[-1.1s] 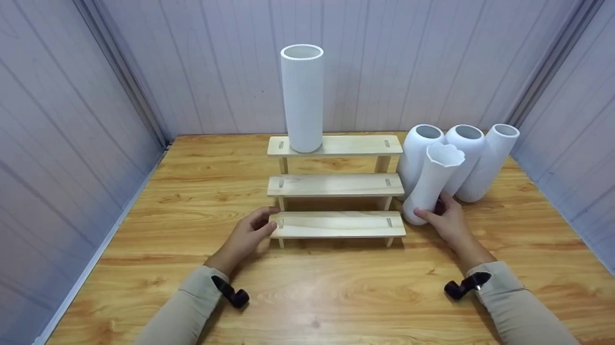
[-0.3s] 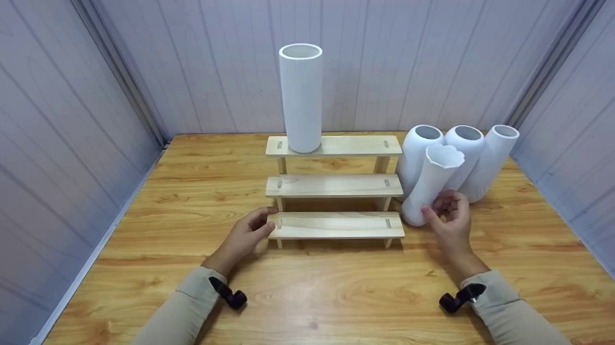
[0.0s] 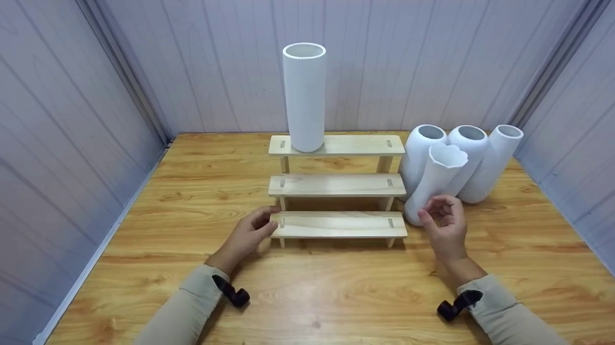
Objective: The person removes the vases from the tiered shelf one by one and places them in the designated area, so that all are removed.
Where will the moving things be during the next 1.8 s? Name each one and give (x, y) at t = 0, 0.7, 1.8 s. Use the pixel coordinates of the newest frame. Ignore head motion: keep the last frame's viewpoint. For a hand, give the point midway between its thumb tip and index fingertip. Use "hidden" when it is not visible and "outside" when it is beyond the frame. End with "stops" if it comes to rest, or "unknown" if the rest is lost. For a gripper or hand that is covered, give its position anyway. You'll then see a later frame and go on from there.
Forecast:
right hand: (424, 203) (369, 167) (314, 116)

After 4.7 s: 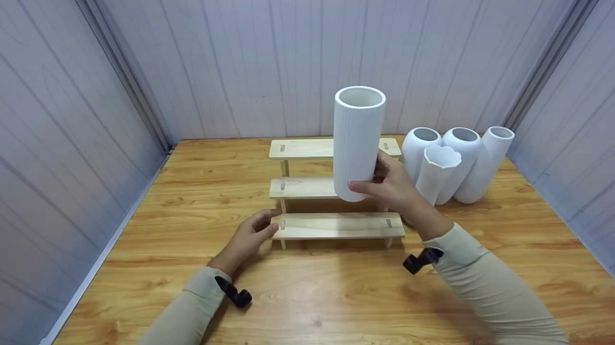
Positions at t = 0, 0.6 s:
white ribbed cylindrical vase: (357, 146) (388, 164)
right hand: (350, 165) (381, 184)

